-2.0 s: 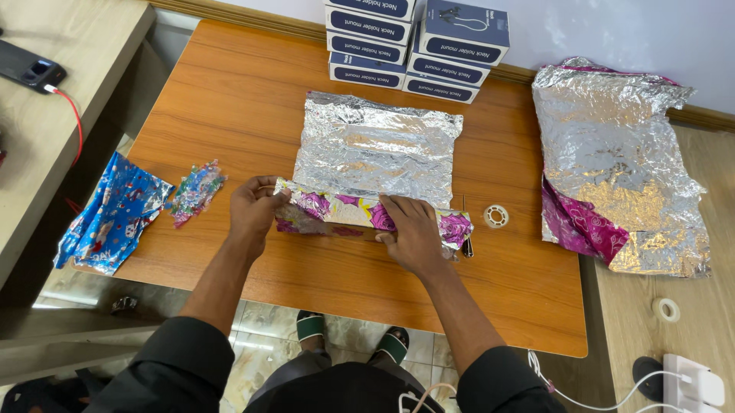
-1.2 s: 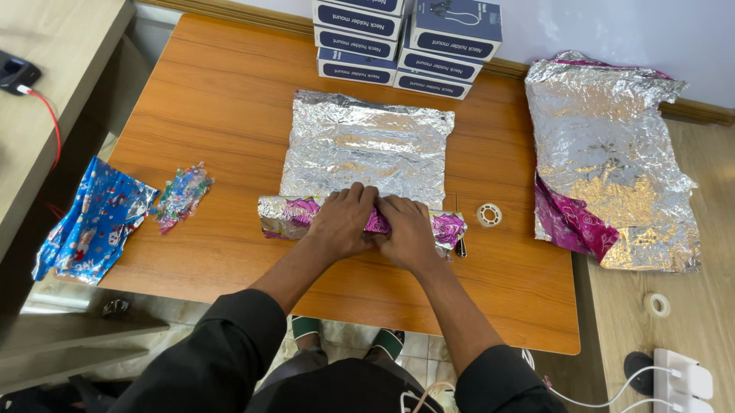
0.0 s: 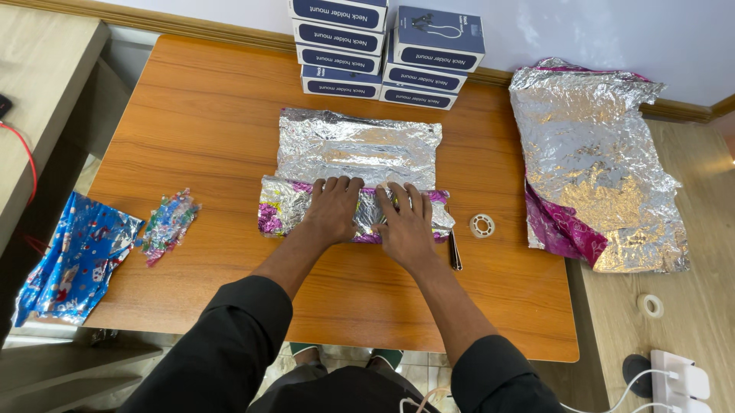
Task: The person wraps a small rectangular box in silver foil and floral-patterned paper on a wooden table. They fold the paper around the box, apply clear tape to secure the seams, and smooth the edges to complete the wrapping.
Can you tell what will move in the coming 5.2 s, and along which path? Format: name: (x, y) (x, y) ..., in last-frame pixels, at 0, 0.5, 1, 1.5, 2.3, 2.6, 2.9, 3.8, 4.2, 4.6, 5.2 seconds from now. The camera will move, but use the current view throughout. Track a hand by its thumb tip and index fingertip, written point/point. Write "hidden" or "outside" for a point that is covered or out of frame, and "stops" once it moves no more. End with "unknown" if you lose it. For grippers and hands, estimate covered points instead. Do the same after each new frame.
left hand: (353, 225)/(359, 184) (354, 222)/(350, 184) (354, 222)/(350, 184) (355, 222)/(350, 183) (270, 233)/(257, 212) (266, 247)/(264, 232) (255, 253)/(254, 239) (350, 242)/(354, 191) (344, 236)/(355, 193) (348, 241)/(357, 201) (337, 253)/(347, 216)
right hand: (375, 226)/(380, 188) (383, 220)/(382, 197) (435, 210)/(444, 206) (398, 212)/(410, 196) (353, 257)/(359, 203) (355, 258)/(359, 203) (355, 259)/(357, 203) (370, 246)/(357, 206) (370, 251)/(360, 209) (366, 258)/(361, 213) (361, 266)/(358, 210)

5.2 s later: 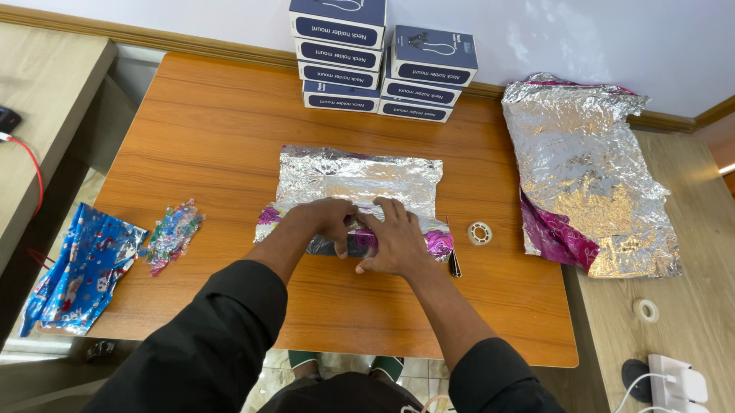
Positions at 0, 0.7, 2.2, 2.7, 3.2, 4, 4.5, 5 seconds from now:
left hand: (340, 257)/(350, 221) (335, 229)/(346, 206) (359, 230)/(361, 191) (357, 224)/(359, 198) (358, 212)/(359, 194) (359, 205)/(353, 195) (359, 200)/(355, 185) (360, 201)/(358, 180)
right hand: (364, 270)/(361, 215) (370, 243)/(369, 206) (358, 231)/(376, 183) (361, 243)/(370, 189) (366, 238)/(368, 186) (366, 226)/(367, 193) (360, 216)/(366, 183) (361, 216)/(373, 184)

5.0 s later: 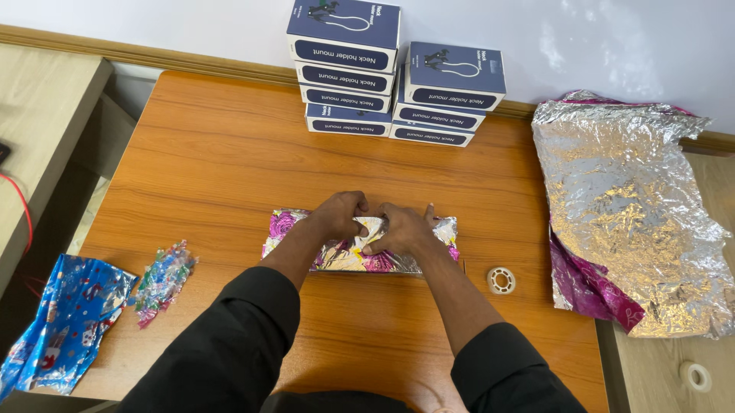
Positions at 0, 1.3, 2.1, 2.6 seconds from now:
floral foil wrapping paper around a box: (362, 242) (361, 238) (375, 230) (370, 236)
right hand: (364, 256)/(379, 215) (363, 251)/(374, 217) (402, 258)/(420, 209) (451, 224)/(454, 218)

